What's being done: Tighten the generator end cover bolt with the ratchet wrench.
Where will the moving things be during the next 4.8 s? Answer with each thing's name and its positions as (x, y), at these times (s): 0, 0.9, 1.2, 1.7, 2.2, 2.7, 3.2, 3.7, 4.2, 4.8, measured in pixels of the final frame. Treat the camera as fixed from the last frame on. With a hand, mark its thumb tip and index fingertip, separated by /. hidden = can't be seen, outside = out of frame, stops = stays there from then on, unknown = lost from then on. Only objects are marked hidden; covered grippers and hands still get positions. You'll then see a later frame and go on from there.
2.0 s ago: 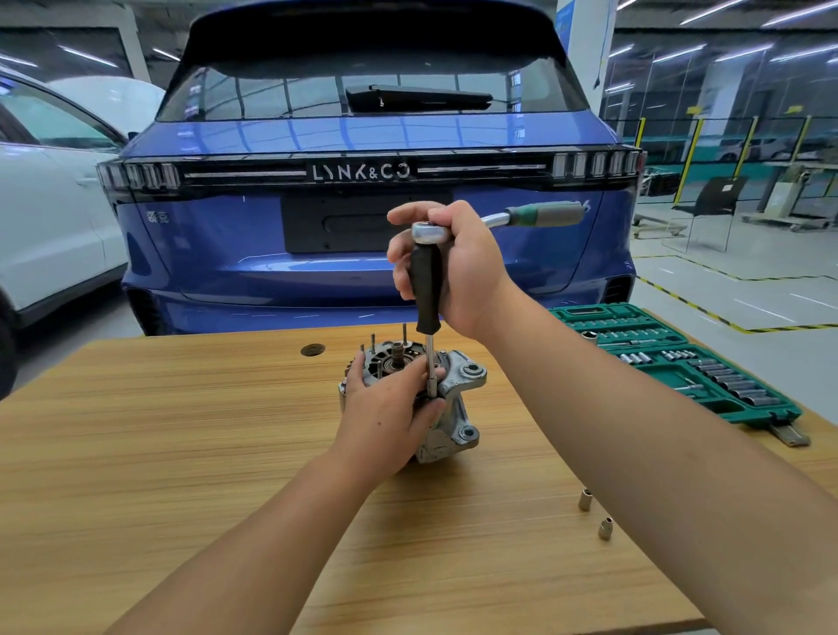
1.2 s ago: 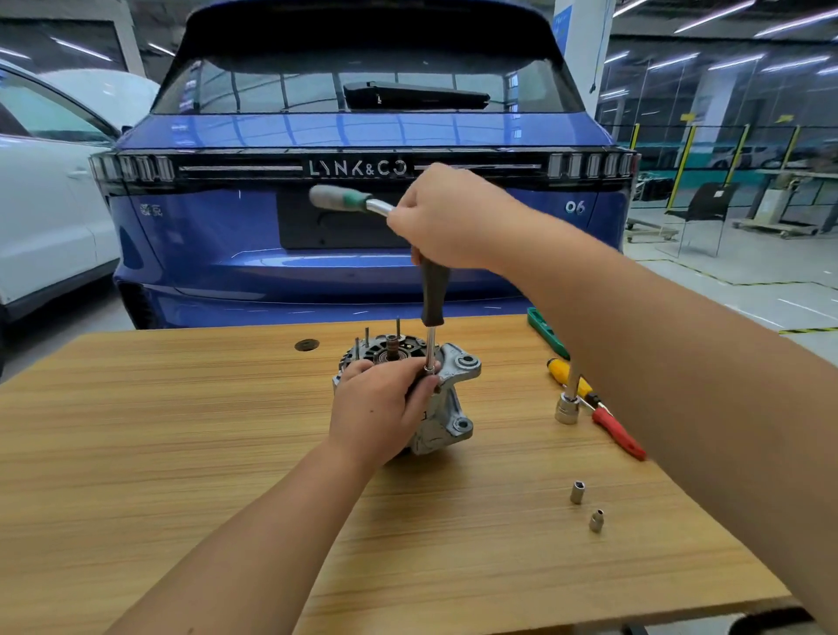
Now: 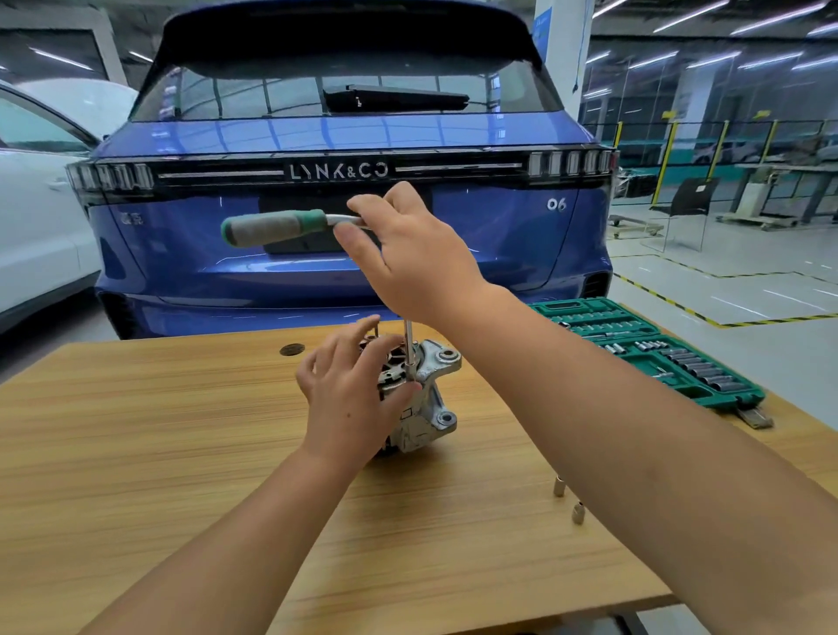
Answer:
ratchet wrench with green-grey handle and black socket extension: (367, 221) (397, 221) (386, 228) (388, 236) (398, 220) (384, 227) (406, 224) (398, 223) (394, 225) (420, 219)
left hand: (415, 389)/(399, 345) (411, 371)/(409, 382) (408, 373)/(410, 380) (409, 377)/(412, 380) (411, 378)/(413, 388) (408, 385)/(410, 378) (414, 380)/(416, 390) (411, 382)/(410, 380) (405, 360)/(409, 394) (408, 366)/(414, 393)
right hand: (341, 223)/(352, 215) (395, 199)/(385, 194) (381, 243)/(355, 225) (382, 220)/(355, 228) (399, 203)/(365, 217) (396, 245)/(359, 210) (380, 222)/(385, 204) (387, 232)/(396, 213) (421, 213)/(379, 215) (427, 200)/(391, 218)

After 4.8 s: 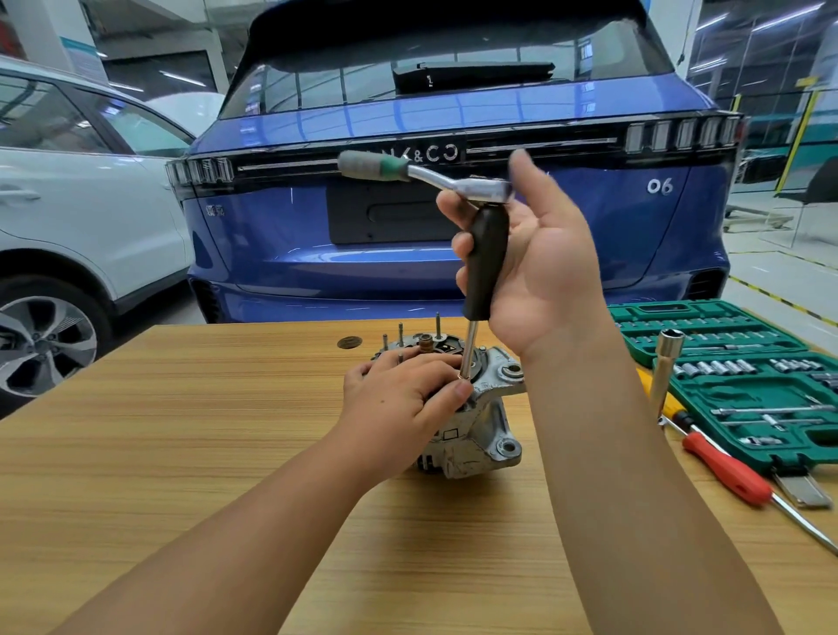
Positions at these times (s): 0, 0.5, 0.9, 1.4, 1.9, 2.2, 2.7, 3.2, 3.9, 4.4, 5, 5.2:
ratchet wrench with green-grey handle and black socket extension: (486, 191) (485, 196) (470, 195) (496, 197) (467, 199) (466, 198) (476, 197) (481, 202) (475, 199) (489, 198) (474, 203) (479, 200)
left hand: (464, 374)/(470, 408) (469, 382)/(466, 407) (471, 385)/(467, 402) (470, 390)/(473, 390) (473, 389)/(467, 401) (474, 389)/(470, 393) (475, 391)/(472, 397) (473, 390)/(474, 385) (476, 387)/(472, 401) (474, 389)/(473, 395) (476, 388)/(473, 392) (476, 388)/(468, 401)
right hand: (496, 165)/(449, 190) (451, 200)/(459, 176) (487, 179)/(439, 168) (484, 170)/(470, 191) (436, 215)/(439, 178) (497, 189)/(435, 172) (442, 185)/(462, 166) (478, 186)/(485, 187) (483, 188)/(454, 176) (483, 193)/(475, 192) (536, 176)/(444, 185) (519, 169)/(450, 181)

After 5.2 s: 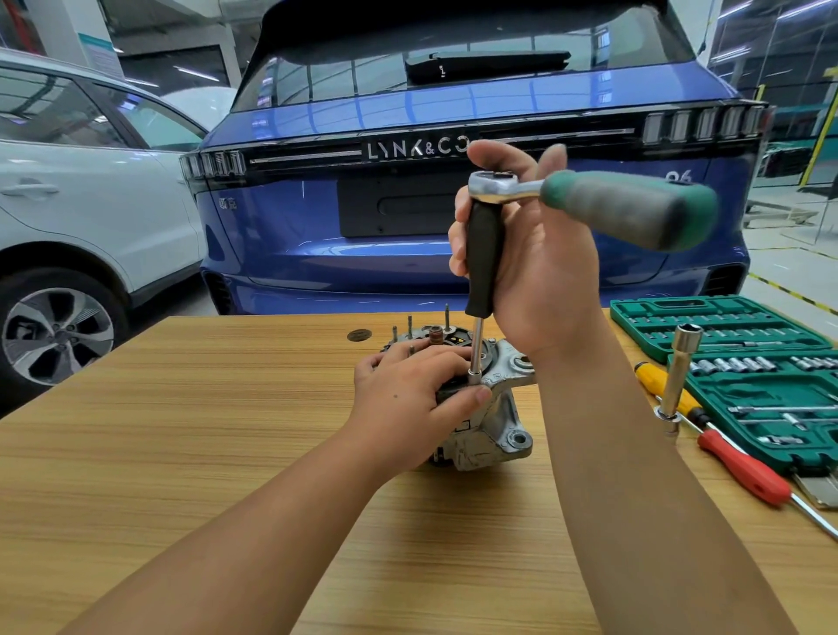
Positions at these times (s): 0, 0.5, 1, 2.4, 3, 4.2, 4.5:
ratchet wrench with green-grey handle and black socket extension: (491, 187) (519, 187) (490, 191) (461, 193) (518, 189) (489, 193) (478, 192)
left hand: (485, 380)/(478, 393) (483, 384)/(481, 380) (485, 380)/(477, 394) (484, 383)/(476, 383) (487, 382)/(484, 374) (480, 369)/(482, 391) (480, 367)/(480, 400)
right hand: (534, 154)/(462, 168) (524, 164)/(505, 174) (458, 207)/(464, 179) (457, 218)/(435, 172) (475, 170)/(504, 165) (494, 170)/(466, 163) (480, 161)/(473, 173)

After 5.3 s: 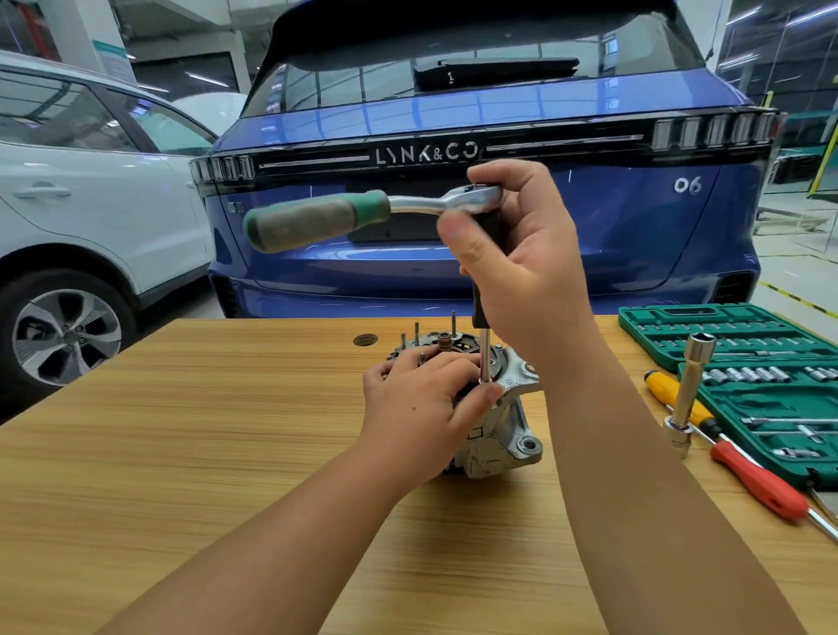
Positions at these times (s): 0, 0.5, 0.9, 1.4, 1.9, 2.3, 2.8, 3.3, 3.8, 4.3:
ratchet wrench with green-grey handle and black socket extension: (471, 200) (492, 199) (507, 200) (489, 194) (467, 199) (486, 208) (485, 196) (482, 199) (484, 197) (470, 200)
right hand: (444, 221)/(467, 184) (516, 160)/(471, 175) (473, 185)/(474, 186) (460, 180)/(479, 199) (490, 196)/(464, 188) (528, 153)/(449, 168) (448, 217)/(452, 163) (504, 165)/(454, 166) (444, 231)/(457, 181) (474, 181)/(442, 170)

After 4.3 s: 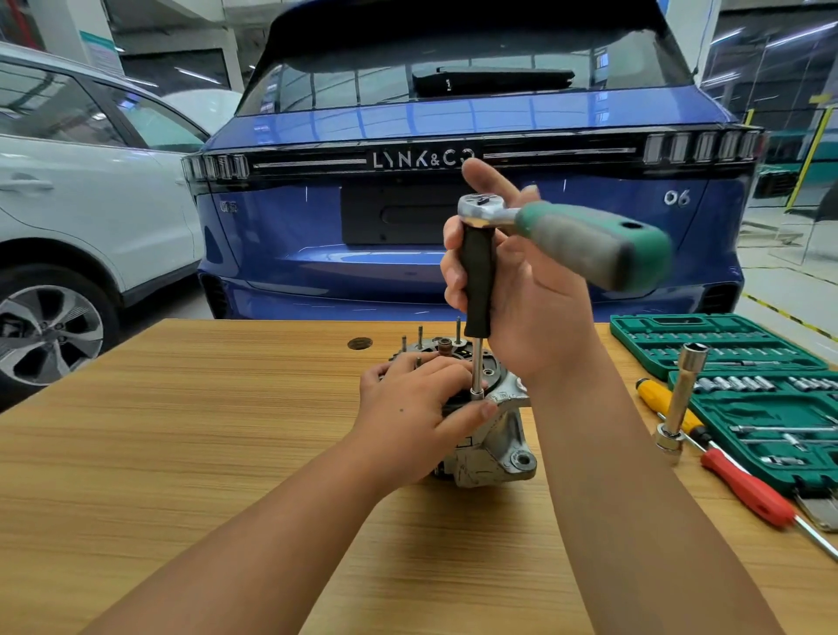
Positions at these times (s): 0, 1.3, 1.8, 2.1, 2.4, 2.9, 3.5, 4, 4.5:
ratchet wrench with green-grey handle and black socket extension: (481, 209) (500, 205) (483, 213) (521, 206) (503, 209) (483, 210) (494, 209) (492, 203) (486, 214)
right hand: (488, 191)/(452, 178) (467, 224)/(475, 176) (504, 194)/(465, 185) (479, 199)/(486, 224) (461, 228)/(472, 168) (484, 197)/(465, 194) (463, 229)/(462, 175) (461, 223)/(448, 234) (503, 198)/(454, 189)

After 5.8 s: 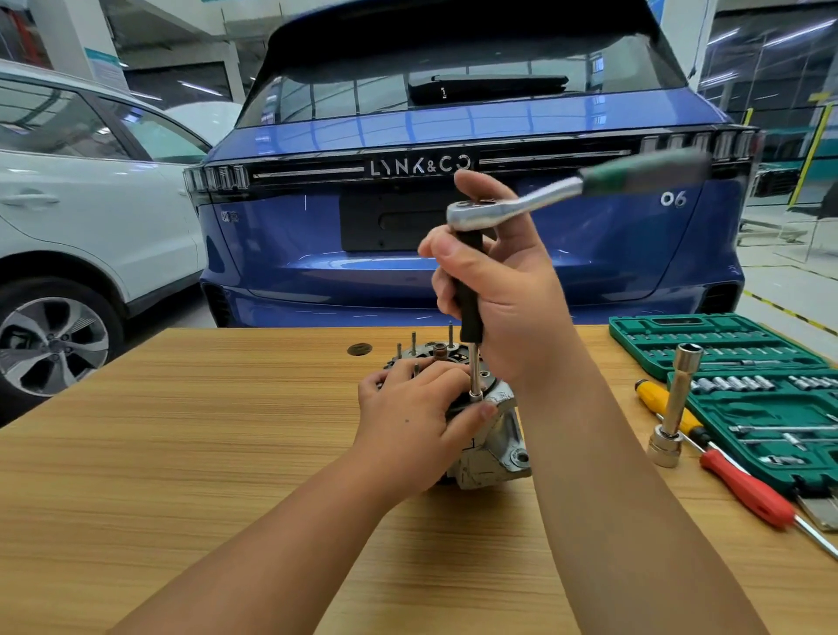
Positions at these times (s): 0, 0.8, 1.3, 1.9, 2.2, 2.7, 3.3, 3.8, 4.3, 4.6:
ratchet wrench with green-grey handle and black socket extension: (473, 216) (527, 212) (490, 216) (518, 210) (483, 217) (480, 216) (484, 214) (461, 221) (489, 215) (486, 216)
right hand: (436, 240)/(446, 182) (479, 211)/(482, 225) (502, 226)/(464, 186) (474, 218)/(480, 182) (480, 226)/(455, 174) (487, 200)/(459, 194) (450, 237)/(457, 169) (463, 197)/(441, 202) (453, 233)/(462, 174) (522, 206)/(454, 181)

